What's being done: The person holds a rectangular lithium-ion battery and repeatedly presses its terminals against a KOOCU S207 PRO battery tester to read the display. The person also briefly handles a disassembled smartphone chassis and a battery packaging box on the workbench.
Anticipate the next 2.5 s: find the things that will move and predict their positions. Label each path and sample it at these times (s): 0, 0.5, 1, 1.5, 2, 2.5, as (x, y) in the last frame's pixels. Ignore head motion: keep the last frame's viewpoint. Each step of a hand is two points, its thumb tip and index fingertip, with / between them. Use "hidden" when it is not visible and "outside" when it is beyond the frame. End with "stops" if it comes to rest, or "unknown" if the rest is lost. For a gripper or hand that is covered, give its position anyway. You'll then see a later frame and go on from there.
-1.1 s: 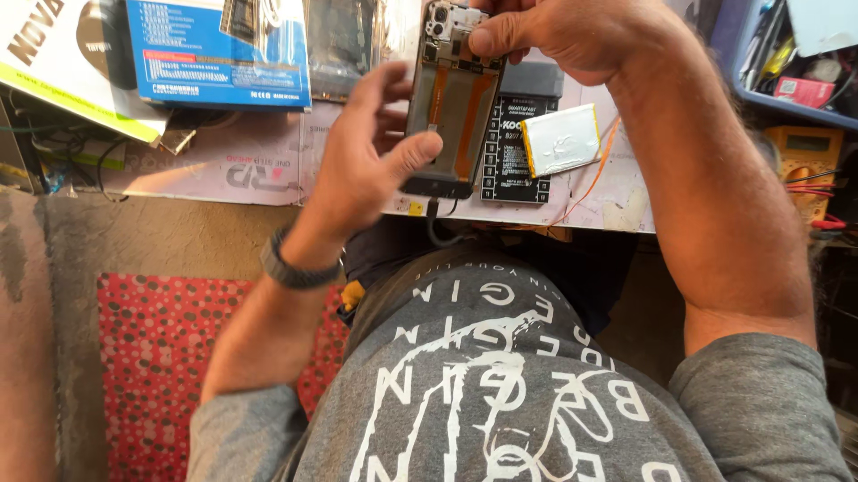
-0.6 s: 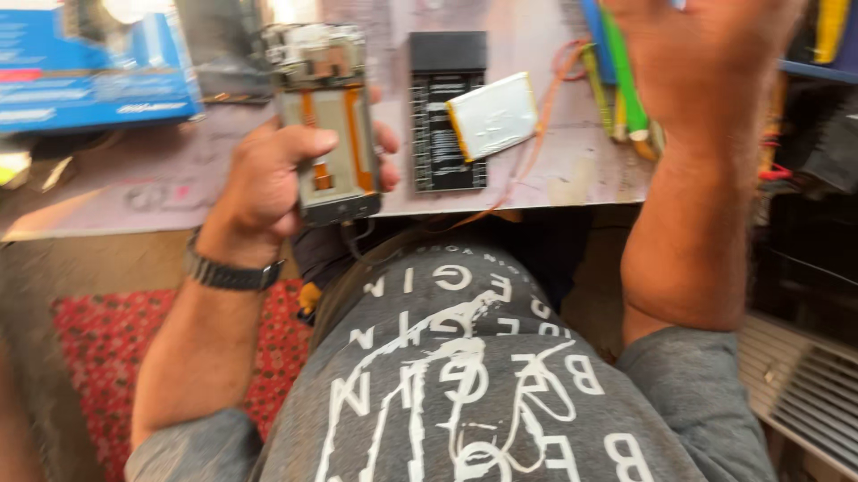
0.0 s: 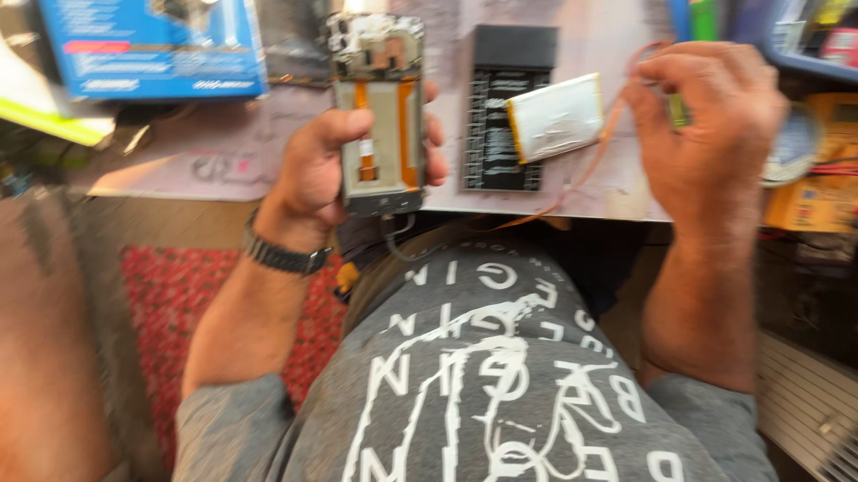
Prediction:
disassembled smartphone chassis: (379, 114) (369, 112) (368, 118) (358, 118) (391, 132) (407, 138)
left hand: (359, 114)/(432, 88) (344, 118)/(407, 94) (359, 122)/(405, 102) (355, 122)/(377, 97) (405, 141)/(405, 101) (413, 149)/(409, 103)
right hand: (632, 99)/(648, 85) (436, 246)/(446, 198) (434, 227)/(445, 183) (448, 250)/(465, 232) (450, 229)/(463, 221) (444, 166)/(457, 110)

